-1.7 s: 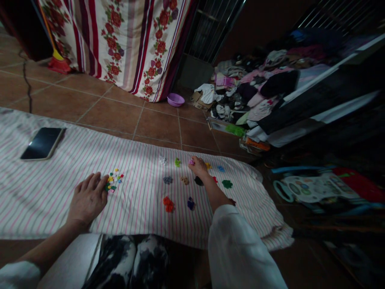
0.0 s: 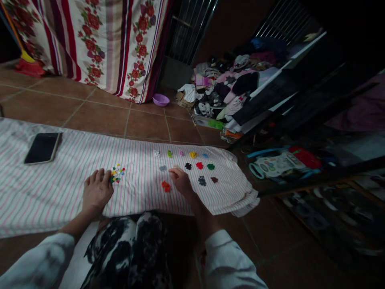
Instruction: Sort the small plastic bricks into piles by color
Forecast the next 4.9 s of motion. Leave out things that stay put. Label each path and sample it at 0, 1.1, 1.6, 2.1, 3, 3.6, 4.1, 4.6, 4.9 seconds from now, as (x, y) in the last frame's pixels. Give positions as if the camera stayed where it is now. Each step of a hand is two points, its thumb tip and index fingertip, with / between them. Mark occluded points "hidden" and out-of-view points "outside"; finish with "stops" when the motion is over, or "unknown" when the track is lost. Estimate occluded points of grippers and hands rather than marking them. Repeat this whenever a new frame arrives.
small white brick: hidden hidden hidden (117, 174) (146, 158) (162, 153) (160, 153) (160, 153) hidden
right hand: (173, 174)/(168, 173) (124, 174)/(120, 173) (121, 174)/(118, 173) (118, 175)/(117, 173) (147, 160)/(144, 158) (163, 154)/(160, 153) (163, 156)/(158, 152) (162, 156)/(159, 151) (147, 162)/(142, 159)

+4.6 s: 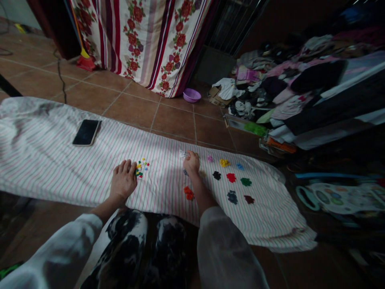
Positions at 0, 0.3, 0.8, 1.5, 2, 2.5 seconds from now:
right hand: (189, 158)/(185, 152) (172, 162)/(167, 157) (146, 175)/(142, 172) (145, 175)/(143, 174) (146, 173)/(145, 173) (153, 174)/(151, 176)

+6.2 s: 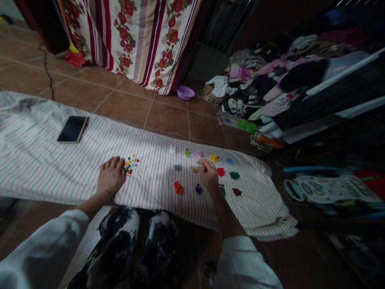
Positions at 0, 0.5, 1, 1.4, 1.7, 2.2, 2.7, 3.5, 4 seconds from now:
small yellow brick: hidden hidden hidden hidden hidden (132, 159) (135, 163) (180, 158) (212, 162)
right hand: (202, 166)/(197, 162) (146, 171)/(140, 168) (132, 164)/(128, 162) (131, 163)/(130, 163) (131, 163)/(131, 162) (131, 161)/(131, 161) (134, 165)/(133, 163) (179, 158)/(176, 156) (210, 164)/(208, 161)

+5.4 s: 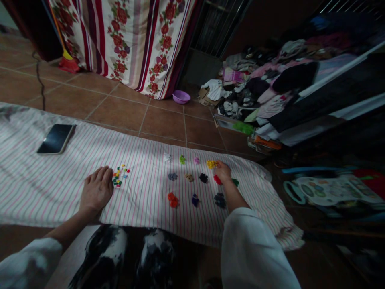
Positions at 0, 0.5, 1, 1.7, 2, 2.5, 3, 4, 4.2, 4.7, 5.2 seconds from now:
small green brick: hidden hidden hidden hidden hidden hidden hidden (121, 172) (124, 173) (128, 172) (142, 172)

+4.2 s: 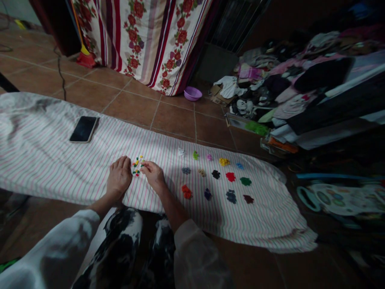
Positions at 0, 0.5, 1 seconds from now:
small green brick: (142, 164) (146, 163) (158, 164)
right hand: (142, 168)/(139, 164) (145, 165)/(146, 164) (160, 166)/(158, 164)

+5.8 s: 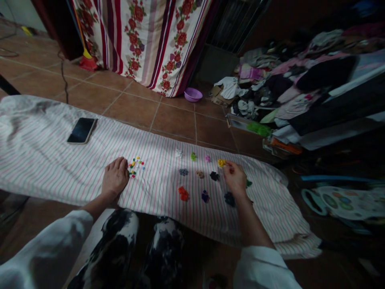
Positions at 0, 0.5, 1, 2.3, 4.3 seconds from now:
right hand: (225, 167)/(224, 163) (138, 176)/(134, 176) (130, 173)/(128, 175) (154, 169)/(152, 169) unknown

